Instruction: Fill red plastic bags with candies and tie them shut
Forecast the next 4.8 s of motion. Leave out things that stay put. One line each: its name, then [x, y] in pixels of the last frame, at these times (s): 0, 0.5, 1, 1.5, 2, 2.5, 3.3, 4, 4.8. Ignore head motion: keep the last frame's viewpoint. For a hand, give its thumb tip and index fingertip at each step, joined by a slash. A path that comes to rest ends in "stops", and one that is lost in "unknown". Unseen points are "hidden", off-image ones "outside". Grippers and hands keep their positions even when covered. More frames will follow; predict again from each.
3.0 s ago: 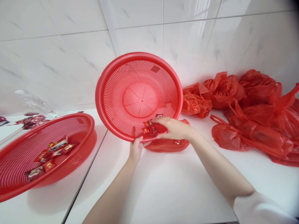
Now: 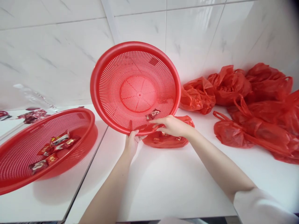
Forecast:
red plastic colander basket: [136, 89] [128, 89] [150, 91] [157, 94] [144, 88] [122, 90] [145, 88] [132, 93] [183, 62]
dark red candy packet: [154, 114] [154, 114] [157, 122] [157, 124] [163, 116] hidden hidden hidden hidden
small square wrapped candy: hidden hidden hidden hidden [146, 119] [146, 119] [159, 124] hidden hidden
left hand: [139, 130]/[140, 123] [136, 128]/[135, 122] [145, 132]/[144, 123] [148, 133]/[148, 125] [141, 131]/[138, 122] [134, 128]/[133, 125] [144, 132]/[140, 122] [133, 130]/[134, 127] unknown
right hand: [159, 129]/[148, 124] [158, 126]/[155, 128] [155, 131]/[152, 122] [154, 125]/[154, 126] [160, 112]/[159, 116] [159, 119]/[169, 125] [161, 126]/[150, 119] [176, 111]/[171, 95] [212, 101]/[208, 91]

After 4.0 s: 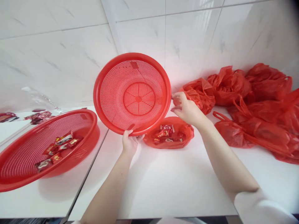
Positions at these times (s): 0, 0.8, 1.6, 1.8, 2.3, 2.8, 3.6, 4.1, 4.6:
red plastic colander basket: [132, 95] [180, 65] [158, 76] [86, 132] [19, 189] [47, 155] stops
red plastic colander basket: [49, 149] hidden [133, 113] [133, 112] [131, 108] stops
red plastic bag: [169, 134] [169, 134] [169, 134] [169, 134] [169, 134] [169, 134] [167, 134] [171, 132] [158, 141]
right hand: [175, 111]/[170, 96] [210, 101]/[205, 91] [196, 104]/[194, 96] [162, 127]/[158, 121] [97, 166]/[97, 155] [89, 163]/[90, 137] [193, 130]/[191, 121] [220, 84]/[222, 79] [176, 114]/[174, 112]

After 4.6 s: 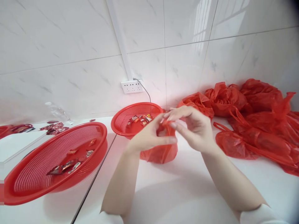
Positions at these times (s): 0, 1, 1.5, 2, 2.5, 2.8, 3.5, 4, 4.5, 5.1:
red plastic bag: [160, 144] [157, 138] [167, 144] [169, 134] [177, 135] [175, 138] [279, 115] [263, 125] stops
red bag stuffed with spare bags: [195, 104] [195, 104] [195, 104] [195, 104] [195, 104] [195, 104] [195, 104] [195, 104] [196, 104] [197, 117]
left hand: [175, 136]/[174, 119] [159, 128]/[163, 124] [160, 123]/[162, 116] [158, 121]/[163, 119] unknown
right hand: [174, 123]/[172, 122] [171, 139]/[166, 139] [167, 119]/[161, 117] [198, 94]/[191, 112] [198, 100]/[200, 110] [170, 135]/[167, 122] [272, 104]/[272, 101] [225, 101]/[222, 101] [197, 103]/[200, 91] [204, 115]/[207, 112]

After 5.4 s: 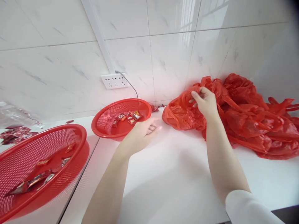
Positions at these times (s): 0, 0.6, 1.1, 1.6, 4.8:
red plastic bag: [192, 101] [121, 98] [153, 112] [155, 114] [151, 151]
red bag stuffed with spare bags: [183, 114] [185, 110] [180, 107] stops
left hand: [161, 128]/[161, 119] [129, 104]/[129, 108] [144, 110]/[143, 119] [132, 107]/[129, 123] [138, 154]/[144, 147]
right hand: [192, 94]/[191, 94] [172, 125]/[170, 120] [159, 110]/[155, 107] [179, 106]/[180, 106] unknown

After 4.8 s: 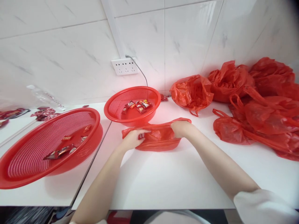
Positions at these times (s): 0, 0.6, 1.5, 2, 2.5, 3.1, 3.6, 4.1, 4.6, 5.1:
red plastic colander basket: [133, 106] [133, 106] [134, 99] [138, 93] [126, 94] [139, 88] [128, 91] [141, 91] [123, 91] [140, 89]
red plastic bag: [158, 136] [151, 145] stops
left hand: [145, 139]/[151, 133] [126, 115]/[143, 121] [139, 128]/[141, 125] [143, 131]/[146, 125] [138, 128]/[141, 123] [144, 132]/[146, 125] [138, 128]/[142, 123] [144, 132]/[146, 123] [135, 126]/[139, 122] [146, 134]/[147, 126]

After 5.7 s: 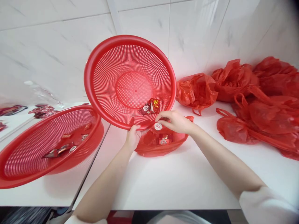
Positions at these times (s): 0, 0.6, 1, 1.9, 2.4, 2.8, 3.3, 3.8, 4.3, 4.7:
red plastic colander basket: [130, 83] [152, 83] [136, 85] [157, 84] [148, 87] [145, 86] [145, 86] [143, 87] [146, 88] [147, 88]
red and gold candy packet: [155, 105] [155, 105] [155, 105] [155, 105] [158, 111] [161, 116] [161, 115] [158, 116] [162, 116] [160, 124]
left hand: [141, 125]/[144, 121] [151, 132]/[151, 122] [144, 126]/[148, 122] [151, 132]/[153, 123] [148, 129]/[150, 121] [146, 128]/[148, 124] [146, 128]/[148, 123] [145, 127]/[147, 122] [146, 129]/[148, 126] [146, 129]/[149, 125]
right hand: [160, 122]/[156, 124] [153, 130]/[152, 115] [158, 125]/[151, 123] [153, 130]/[151, 118] [157, 121]/[149, 121] [161, 119]/[156, 114] [158, 132]/[154, 117] [160, 116]/[165, 121] [166, 105]/[170, 116] [158, 132]/[157, 125]

